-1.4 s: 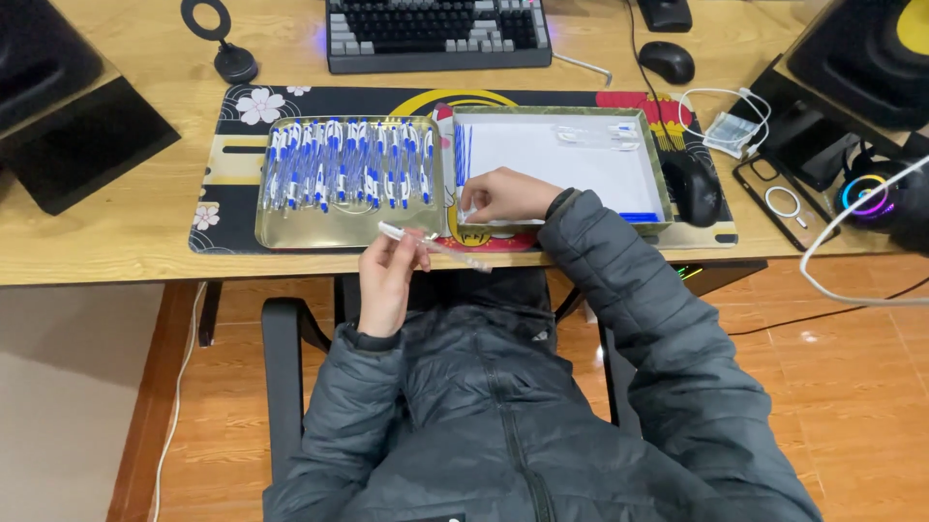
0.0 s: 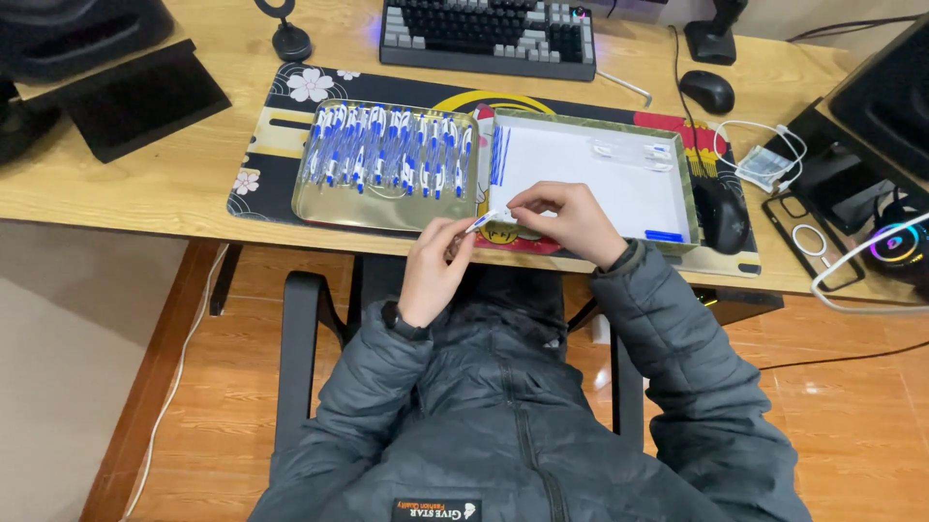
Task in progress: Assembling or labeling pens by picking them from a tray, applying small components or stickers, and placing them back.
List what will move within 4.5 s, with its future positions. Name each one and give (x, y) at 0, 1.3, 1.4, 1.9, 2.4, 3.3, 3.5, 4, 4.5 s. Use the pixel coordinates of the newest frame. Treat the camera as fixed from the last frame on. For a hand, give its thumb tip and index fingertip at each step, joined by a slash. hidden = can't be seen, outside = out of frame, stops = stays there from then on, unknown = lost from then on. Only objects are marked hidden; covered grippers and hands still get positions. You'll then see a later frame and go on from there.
clear pen barrel with white clip: (467, 232) (444, 225) (445, 224) (469, 244) (493, 264) (493, 245) (501, 246) (498, 245) (492, 239)
thin blue ink refill: hidden (519, 162) (532, 173) (546, 175) (542, 193) hidden hidden hidden hidden
left hand: (472, 238)/(475, 221) (443, 223)/(446, 208) (445, 225)/(446, 206) (473, 238)/(461, 207) (498, 265)/(502, 224) (494, 257)/(495, 213) (503, 259)/(503, 216) (500, 259)/(500, 214) (492, 255)/(491, 210)
right hand: (516, 213)/(508, 204) (526, 183)/(521, 177) (533, 186)/(530, 181) (546, 178)/(544, 174) (536, 200)/(543, 181) (592, 203)/(592, 191) (632, 227)/(633, 215) (643, 235)/(647, 232) (658, 222)/(654, 217)

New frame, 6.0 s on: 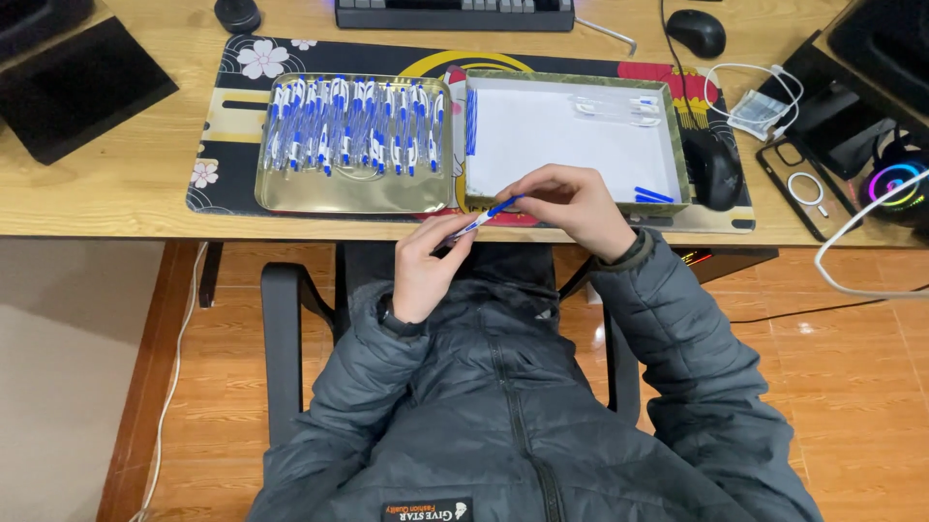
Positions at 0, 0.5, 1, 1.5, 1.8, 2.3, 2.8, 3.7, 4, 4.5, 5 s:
clear pen barrel with white clip: (459, 233) (462, 227) (469, 228) (492, 233) (489, 237) (509, 256) (495, 242) (367, 70) (385, 75) (387, 107) (387, 107)
left hand: (471, 231)/(475, 215) (467, 226)/(473, 211) (471, 228)/(478, 213) (492, 242)/(501, 217) (493, 242)/(497, 227) (510, 262)/(523, 245) (495, 247)/(506, 228) (371, 78)/(369, 61) (387, 82)/(387, 94) (387, 172)/(364, 152) (388, 138)/(377, 125)
right hand: (513, 202)/(509, 191) (496, 206)/(496, 192) (490, 220)/(488, 209) (506, 226)/(503, 207) (526, 222)/(516, 202) (532, 254)/(545, 179) (553, 256)/(560, 177) (702, 192)/(695, 176) (680, 192)/(675, 179) (674, 198)/(668, 188) (667, 189)/(660, 179)

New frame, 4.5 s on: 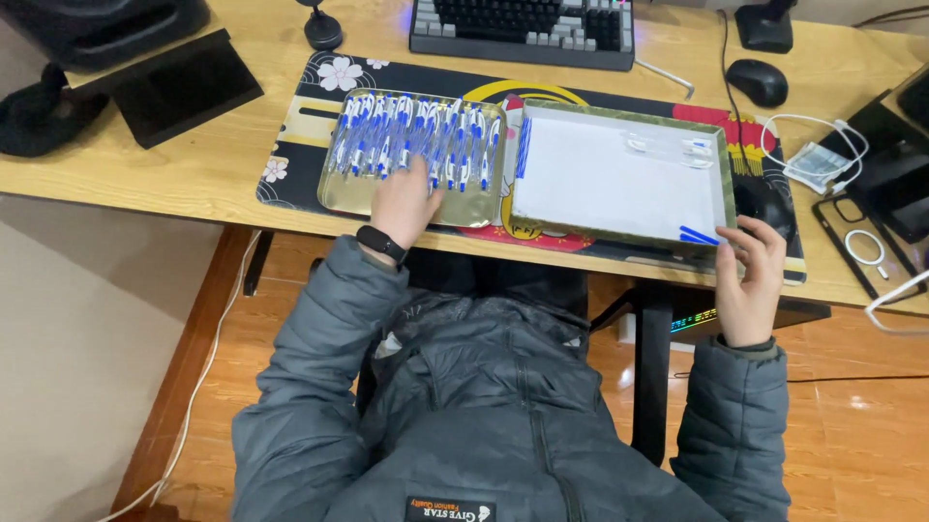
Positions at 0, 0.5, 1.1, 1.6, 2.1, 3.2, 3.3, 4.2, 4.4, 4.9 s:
clear pen barrel with white clip: (675, 160) (675, 160) (667, 167) (659, 183) (507, 303) (507, 256) (505, 257) (506, 241) stops
left hand: (441, 189)/(422, 169) (445, 158)/(436, 145) (466, 190)/(470, 188) (476, 224)/(479, 226) (521, 249)/(537, 290) (512, 240)/(526, 245) (514, 240)/(526, 244) (506, 250)/(513, 233) stops
right hand: (723, 244)/(718, 233) (716, 233)/(710, 223) (680, 175)/(675, 160) (673, 186)/(673, 177) (525, 292)/(518, 284) (523, 210)/(521, 208) (523, 206)/(520, 204) (539, 224)/(533, 220) (537, 222)/(532, 221) (540, 195)/(534, 197)

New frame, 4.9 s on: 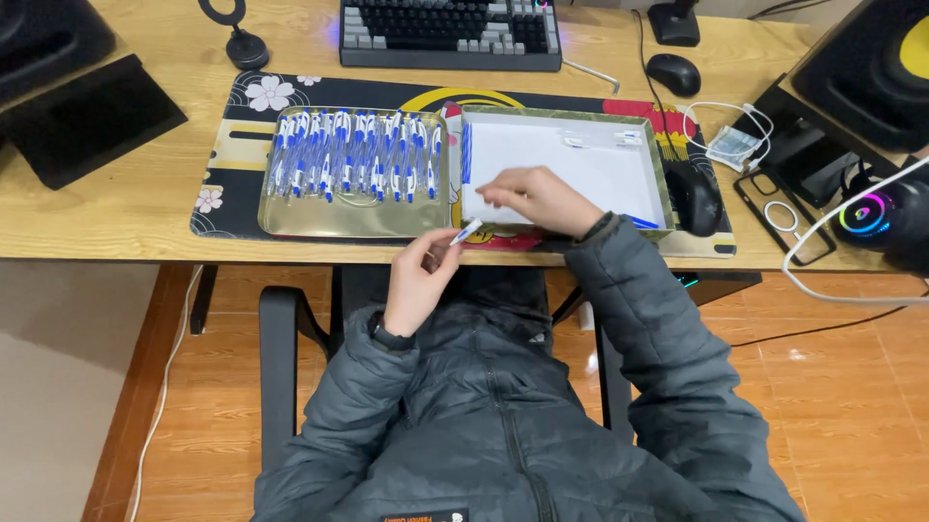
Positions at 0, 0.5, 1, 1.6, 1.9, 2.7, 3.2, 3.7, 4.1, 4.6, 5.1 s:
thin blue ink refill: hidden hidden (474, 158) (511, 170) (538, 167) (515, 194) hidden hidden hidden hidden hidden
blue pen plunger: (643, 222) (643, 222) (643, 222) (643, 222) (643, 222) (643, 222) (641, 222) (639, 222) (638, 222) (636, 221) (571, 218)
right hand: (483, 195)/(478, 198) (495, 163)/(475, 153) (495, 166)/(473, 158) (516, 180)/(517, 171) (535, 173)/(536, 160) (519, 192)/(526, 175) (569, 196)/(568, 189) (617, 229)/(619, 223) (630, 223)/(630, 219) (636, 224)/(635, 224) (568, 221)/(565, 201)

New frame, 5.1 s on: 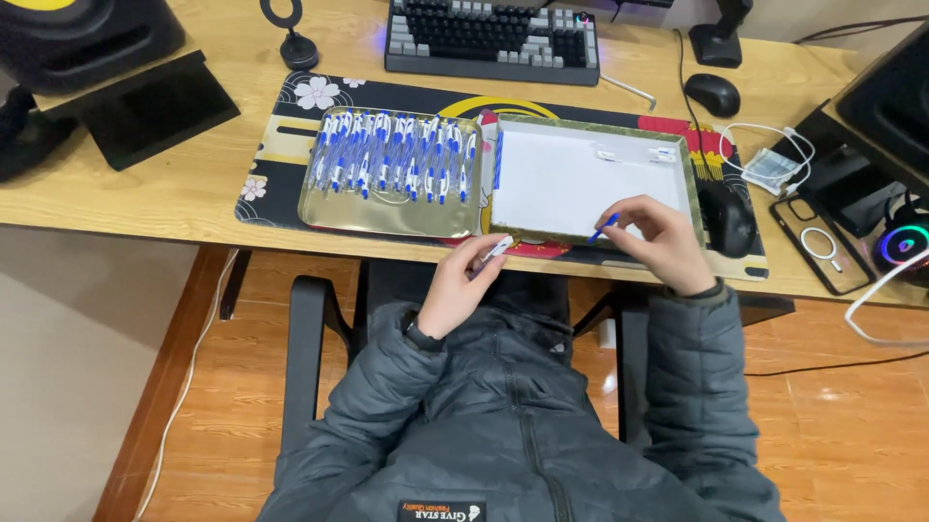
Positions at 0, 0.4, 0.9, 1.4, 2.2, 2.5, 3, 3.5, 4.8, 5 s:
clear pen barrel with white clip: (485, 260) (493, 273) (489, 274) (488, 271) (490, 273) (493, 276) (509, 261) stops
blue pen plunger: (605, 226) (548, 248) (529, 254) (526, 257) (517, 263) (515, 268) hidden hidden hidden hidden
left hand: (504, 259)/(507, 237) (513, 272)/(521, 252) (517, 273)/(516, 255) (510, 266)/(512, 257) (515, 270)/(517, 259) (518, 276)/(519, 251) (504, 267)/(514, 253) stops
right hand: (602, 229)/(600, 210) (555, 243)/(553, 233) (535, 249)/(538, 239) (530, 260)/(530, 248) (522, 264)/(523, 259) (521, 267)/(520, 264) (542, 253)/(538, 246) (548, 258)/(525, 256) (558, 246)/(526, 239) (556, 247)/(521, 246)

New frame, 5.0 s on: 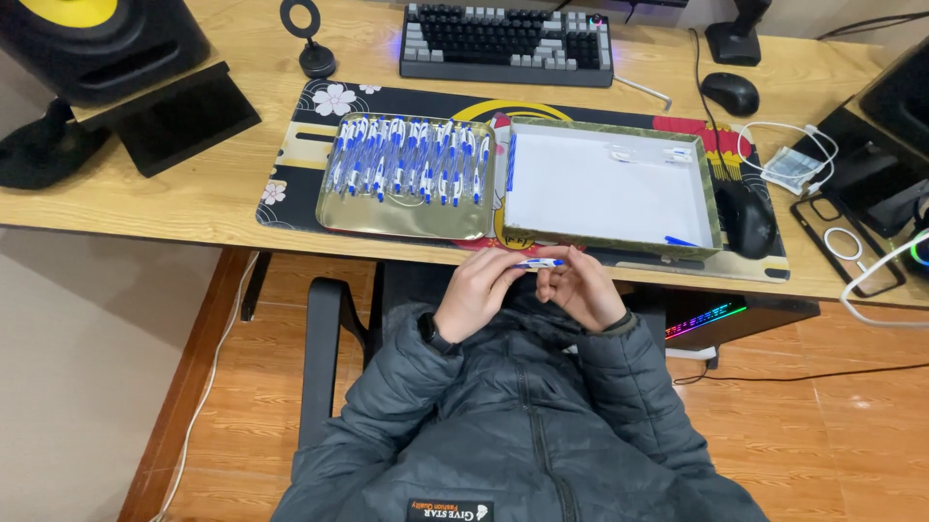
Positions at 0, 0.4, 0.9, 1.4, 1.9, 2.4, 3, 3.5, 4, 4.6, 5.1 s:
clear pen barrel with white clip: (525, 264) (525, 270) (525, 273) (519, 259) (525, 261) (434, 176) (441, 142) hidden hidden hidden hidden
clear pen barrel with white clip: (639, 158) (639, 158) (639, 158) (639, 158) (639, 158) (639, 158) (639, 158) (639, 158) (639, 158) (637, 182) (510, 256)
left hand: (522, 269)/(529, 257) (520, 270)/(528, 261) (522, 272)/(533, 264) (516, 264)/(526, 251) (522, 269)/(527, 256) (435, 196)/(431, 181) (449, 139)/(440, 132) (459, 163)/(456, 160) (490, 240)/(493, 236) (496, 245)/(499, 243) (507, 254)/(514, 237)
right hand: (572, 251)/(537, 250) (563, 261)/(537, 259) (558, 266)/(540, 265) (576, 251)/(542, 246) (573, 253)/(539, 247) (580, 249)/(550, 245) (583, 247)/(556, 246) (673, 177)/(655, 183) (650, 178)/(651, 162) (648, 188)/(645, 181) (529, 265)/(517, 258)

